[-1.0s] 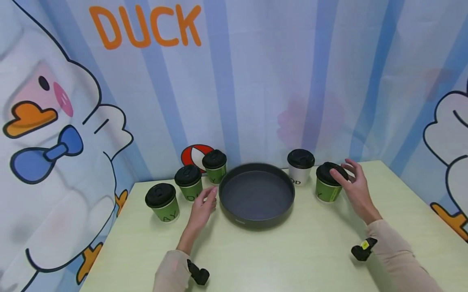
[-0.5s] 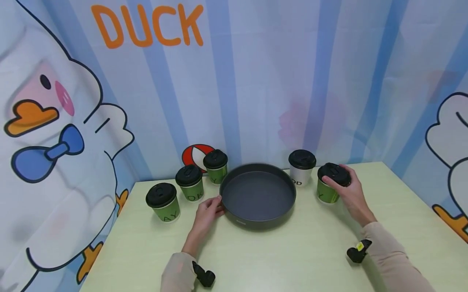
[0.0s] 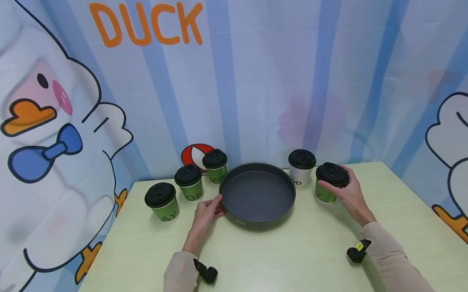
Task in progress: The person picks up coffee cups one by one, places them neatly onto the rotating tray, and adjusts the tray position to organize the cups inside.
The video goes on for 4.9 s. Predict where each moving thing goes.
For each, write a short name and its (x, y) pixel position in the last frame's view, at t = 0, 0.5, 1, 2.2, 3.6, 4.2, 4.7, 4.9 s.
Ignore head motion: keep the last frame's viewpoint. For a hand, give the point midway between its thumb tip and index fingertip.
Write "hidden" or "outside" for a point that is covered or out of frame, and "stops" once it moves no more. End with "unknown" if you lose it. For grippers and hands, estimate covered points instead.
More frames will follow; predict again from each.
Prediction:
green cup with black lid: (330, 182) (330, 176) (309, 165) (249, 197) (245, 199) (239, 197) (234, 195) (233, 193)
right hand: (322, 170) (322, 164) (301, 155) (242, 186) (288, 186) (286, 191) (286, 192) (286, 197)

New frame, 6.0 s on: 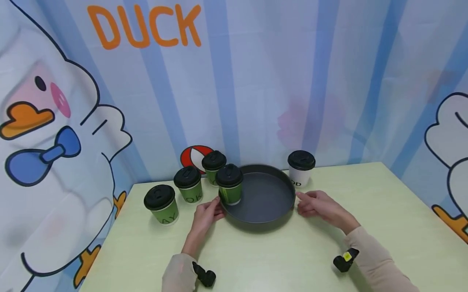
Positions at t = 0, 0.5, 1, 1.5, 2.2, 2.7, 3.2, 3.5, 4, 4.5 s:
white cup with black lid: (301, 169) (301, 169) (301, 169) (300, 169) (305, 164) (287, 164) (259, 189) (250, 197) (244, 200) (245, 200)
right hand: (292, 191) (306, 157) (293, 154) (291, 157) (296, 152) (278, 153) (250, 177) (242, 185) (237, 190) (237, 190)

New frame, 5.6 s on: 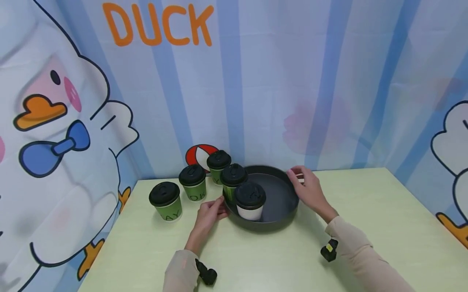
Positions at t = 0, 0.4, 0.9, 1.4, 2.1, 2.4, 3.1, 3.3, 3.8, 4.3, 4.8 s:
green cup with black lid: (233, 182) (233, 183) (237, 175) (243, 170) (250, 169) (254, 169) (258, 169) stops
white cup with black lid: (250, 201) (250, 201) (241, 198) (236, 192) (234, 186) (235, 182) (236, 180) (237, 180) (244, 177) stops
left hand: (225, 196) (225, 196) (225, 196) (224, 196) (223, 196) (224, 195) (224, 195) (224, 195) (204, 182) (176, 183) (174, 188)
right hand: (283, 170) (289, 189) (290, 193) stops

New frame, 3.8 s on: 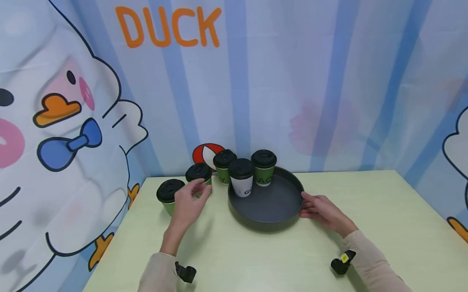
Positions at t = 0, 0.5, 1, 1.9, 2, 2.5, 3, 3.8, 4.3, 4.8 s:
green cup with black lid: (170, 197) (170, 197) (176, 199) (218, 188) (224, 187) (244, 188) (248, 194) (249, 197) stops
left hand: (210, 180) (183, 181) (181, 185) (221, 175) (226, 174) (245, 174) (250, 182) (249, 183) (229, 177) (229, 192)

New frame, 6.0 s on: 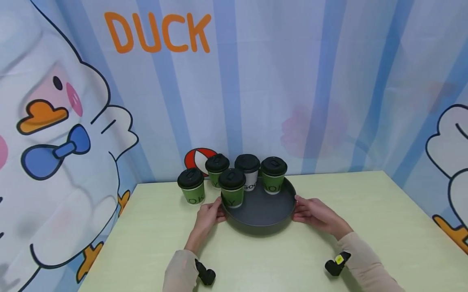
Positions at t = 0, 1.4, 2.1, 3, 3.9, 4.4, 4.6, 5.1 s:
green cup with black lid: (273, 175) (281, 182) stops
white cup with black lid: (249, 173) (258, 171) stops
green cup with black lid: (233, 188) (236, 180) (239, 174) stops
green cup with black lid: (192, 187) (192, 187) (192, 187) (197, 186) (225, 185) (238, 195) (238, 199) (239, 200)
left hand: (222, 197) (221, 196) (196, 169) (199, 175) (226, 175) (237, 183) (238, 186) (239, 188)

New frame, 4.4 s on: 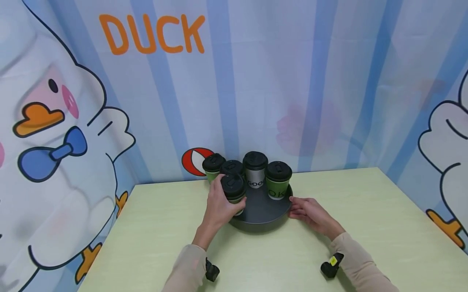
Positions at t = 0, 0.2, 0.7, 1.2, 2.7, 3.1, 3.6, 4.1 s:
left hand: (234, 182) (235, 185) (236, 186) (216, 185) (212, 184) (206, 165) (214, 160) (218, 161)

